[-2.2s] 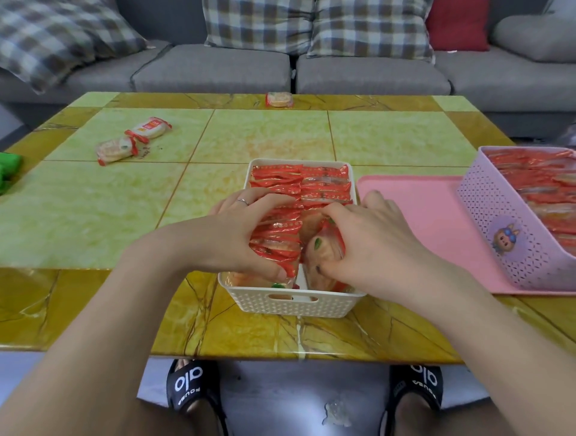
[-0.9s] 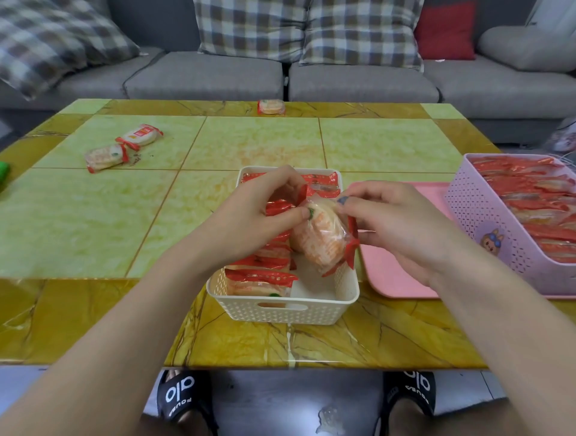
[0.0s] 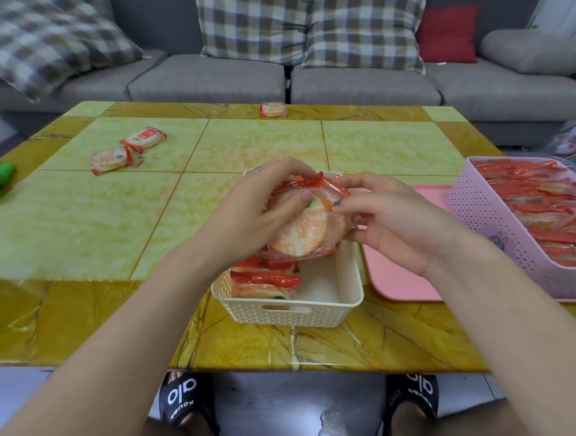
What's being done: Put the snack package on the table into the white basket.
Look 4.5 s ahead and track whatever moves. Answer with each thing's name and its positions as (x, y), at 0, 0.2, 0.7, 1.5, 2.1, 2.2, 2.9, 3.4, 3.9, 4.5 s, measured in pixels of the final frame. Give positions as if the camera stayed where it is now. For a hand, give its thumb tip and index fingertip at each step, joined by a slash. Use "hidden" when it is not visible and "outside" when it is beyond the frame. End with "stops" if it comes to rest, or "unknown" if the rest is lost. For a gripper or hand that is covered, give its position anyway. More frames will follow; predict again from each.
bunch of red-edged cracker packets: (306, 220) (312, 219) (322, 220) (321, 222) (315, 221) (314, 221) (322, 232) (312, 245) (306, 249) (325, 250)
left hand: (308, 191)/(314, 177) (308, 193)/(314, 179) (324, 212)/(322, 158) (319, 236)/(310, 196) (313, 234)/(309, 190) (313, 231)/(309, 190) (315, 253)/(312, 216) (301, 235)/(301, 223) (303, 226)/(291, 211) (166, 158)/(119, 136)
right hand: (332, 210)/(324, 191) (340, 201)/(332, 183) (345, 167)/(316, 185) (330, 225)/(317, 188) (330, 211)/(320, 183) (330, 211)/(321, 184) (338, 236)/(316, 200) (323, 247)/(317, 231) (312, 231)/(304, 224) (251, 125)/(263, 111)

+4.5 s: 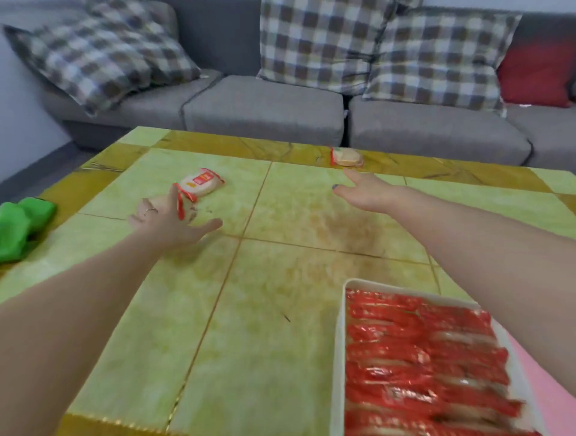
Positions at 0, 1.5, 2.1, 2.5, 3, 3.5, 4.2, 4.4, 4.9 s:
red-edged rice cracker packet: (162, 206) (282, 249) (275, 255) (384, 249) outside (509, 433) (553, 425) outside outside
rice cracker packet with red label: (200, 183) (326, 254) (313, 275) (427, 256) hidden hidden hidden hidden hidden
red-edged rice cracker packet: (347, 157) (354, 215) (321, 247) (435, 216) outside (541, 346) (560, 360) (567, 365) outside
left hand: (224, 220)/(173, 185) (310, 258)/(286, 205) (298, 256)/(284, 252) (416, 247)/(416, 233) outside/(563, 387) (556, 393)/(503, 387) outside/(541, 367) outside/(538, 368) outside/(536, 329)
right hand: (331, 186)/(343, 167) (348, 221)/(360, 198) (311, 265)/(328, 247) (418, 245)/(420, 202) outside/(566, 341) (575, 385)/(534, 338) outside outside outside

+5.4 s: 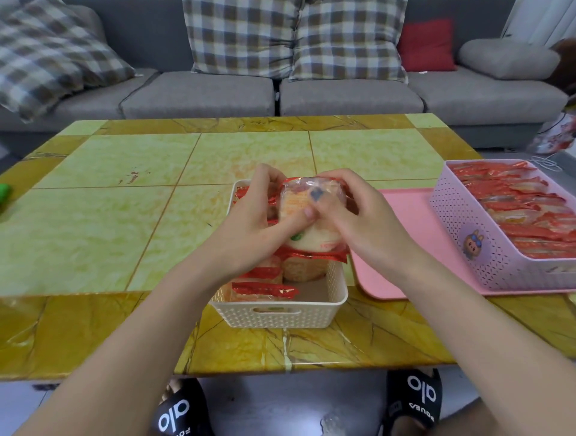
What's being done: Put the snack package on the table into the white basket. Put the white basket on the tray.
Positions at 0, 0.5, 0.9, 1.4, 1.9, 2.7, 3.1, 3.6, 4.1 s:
white plastic basket: (280, 262) (280, 262) (280, 262) (280, 262) (280, 262) (278, 258) (318, 227) (408, 223) (412, 229)
red-edged rice cracker packet: (312, 220) (311, 244) (309, 261) (309, 279) (300, 286) hidden hidden hidden hidden
left hand: (315, 207)/(290, 188) (313, 268)/(293, 197) (271, 290)/(267, 228) (265, 288)/(276, 261) (265, 283)/(258, 266) (253, 218)/(240, 216) (284, 194)/(302, 203) (382, 201)/(399, 204) (395, 214)/(411, 208)
right hand: (312, 190)/(309, 181) (316, 232)/(310, 194) (314, 258)/(294, 204) (314, 281)/(281, 236) (291, 261)/(280, 228) (292, 251)/(309, 203) (364, 177)/(365, 169) (445, 186)/(441, 193) (439, 205)/(449, 190)

